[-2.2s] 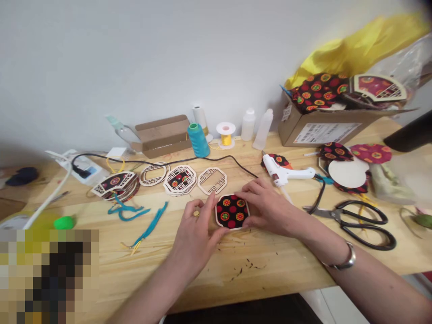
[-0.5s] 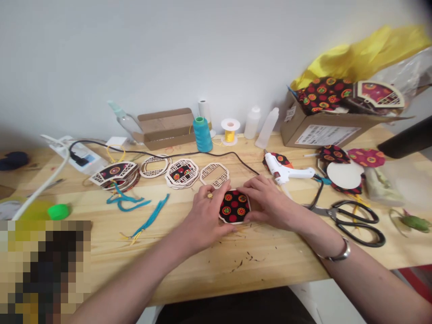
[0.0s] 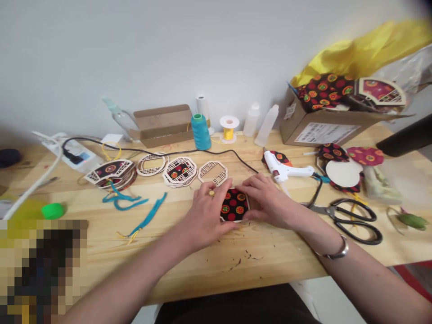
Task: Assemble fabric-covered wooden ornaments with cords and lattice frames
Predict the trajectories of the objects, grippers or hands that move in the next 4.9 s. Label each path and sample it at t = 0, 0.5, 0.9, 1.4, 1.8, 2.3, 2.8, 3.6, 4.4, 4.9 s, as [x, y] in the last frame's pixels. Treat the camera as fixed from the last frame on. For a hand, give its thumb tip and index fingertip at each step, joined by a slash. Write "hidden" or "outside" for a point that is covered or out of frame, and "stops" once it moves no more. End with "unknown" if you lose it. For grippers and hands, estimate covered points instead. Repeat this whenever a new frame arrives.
right hand: [242, 216]/[233, 189] [242, 216]/[232, 188] [245, 208]/[243, 210] [237, 214]/[241, 220] [250, 191]/[250, 195] [262, 186]/[263, 192] [245, 201]/[253, 206] [249, 217]/[256, 222] [245, 202]/[253, 209] [243, 211]/[249, 218]

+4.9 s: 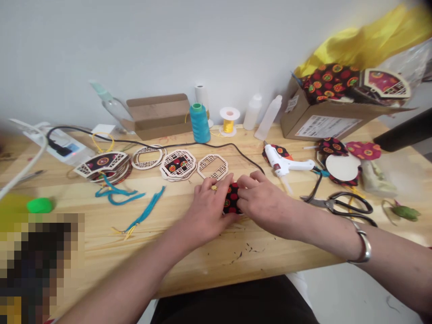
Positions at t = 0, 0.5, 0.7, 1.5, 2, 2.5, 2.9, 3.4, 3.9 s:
left hand: [235, 211]/[235, 176] [239, 211]/[234, 174] [238, 211]/[234, 175] [238, 212]/[233, 176] [238, 211]/[232, 176] [238, 213]/[234, 175] [236, 213]/[233, 174] [235, 214]/[232, 175] [222, 212]/[220, 187]
right hand: [243, 205]/[249, 211] [259, 170]/[256, 177] [260, 170]/[259, 177] [239, 199]/[243, 203] [260, 168]/[261, 173] [240, 200]/[230, 184] [245, 206]/[229, 184] [242, 206]/[230, 184] [243, 208]/[233, 185]

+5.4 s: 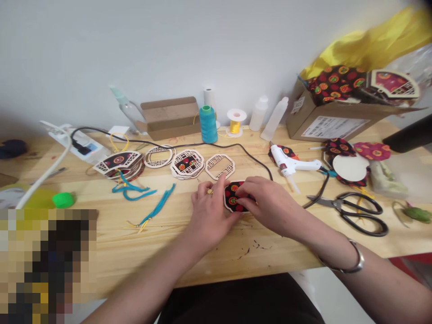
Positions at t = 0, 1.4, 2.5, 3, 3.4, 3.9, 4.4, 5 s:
left hand: [241, 209]/[228, 174] [240, 209]/[228, 173] [228, 211]/[228, 172] [231, 211]/[227, 172] [240, 209]/[228, 173] stops
right hand: [243, 197]/[238, 198] [290, 166]/[290, 172] [236, 201]/[232, 203] [235, 198]/[232, 198] [312, 163]/[312, 168] [319, 164]/[303, 156] [249, 205]/[241, 181] [251, 205]/[238, 182]

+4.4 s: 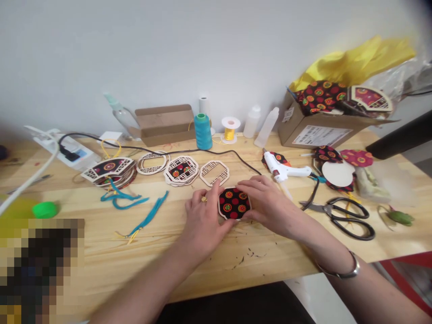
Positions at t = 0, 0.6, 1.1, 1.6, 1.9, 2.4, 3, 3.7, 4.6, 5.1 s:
left hand: [234, 216]/[222, 180] [234, 216]/[222, 180] [234, 217]/[227, 179] stops
right hand: [244, 212]/[235, 188] [246, 212]/[232, 189] [245, 212]/[235, 177] [245, 212]/[235, 178] [243, 198]/[233, 190] [241, 195]/[231, 194] [245, 197]/[231, 192] [242, 197]/[229, 194] [240, 192]/[236, 192] [236, 189]/[237, 197]

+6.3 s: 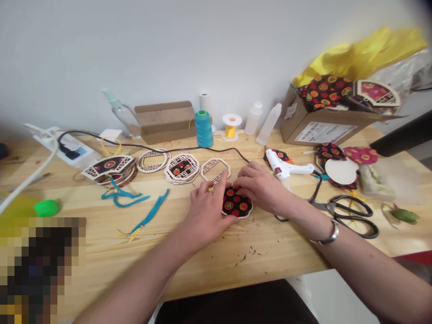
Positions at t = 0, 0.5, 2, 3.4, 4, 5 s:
right hand: [239, 188]/[232, 189] [236, 186]/[240, 192] [254, 212]/[251, 196] [243, 215]/[238, 185] stops

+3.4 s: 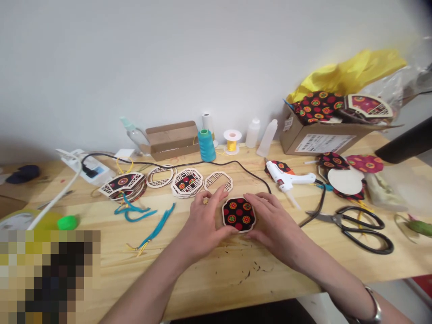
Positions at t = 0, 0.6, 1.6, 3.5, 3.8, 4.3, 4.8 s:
left hand: [234, 224]/[227, 186] [237, 228]/[231, 190] [238, 230]/[233, 193] [240, 228]/[235, 191] stops
right hand: [247, 229]/[240, 198] [245, 227]/[238, 199] [245, 228]/[239, 197] outside [254, 220]/[253, 228] [252, 220]/[252, 228] [266, 208]/[270, 218]

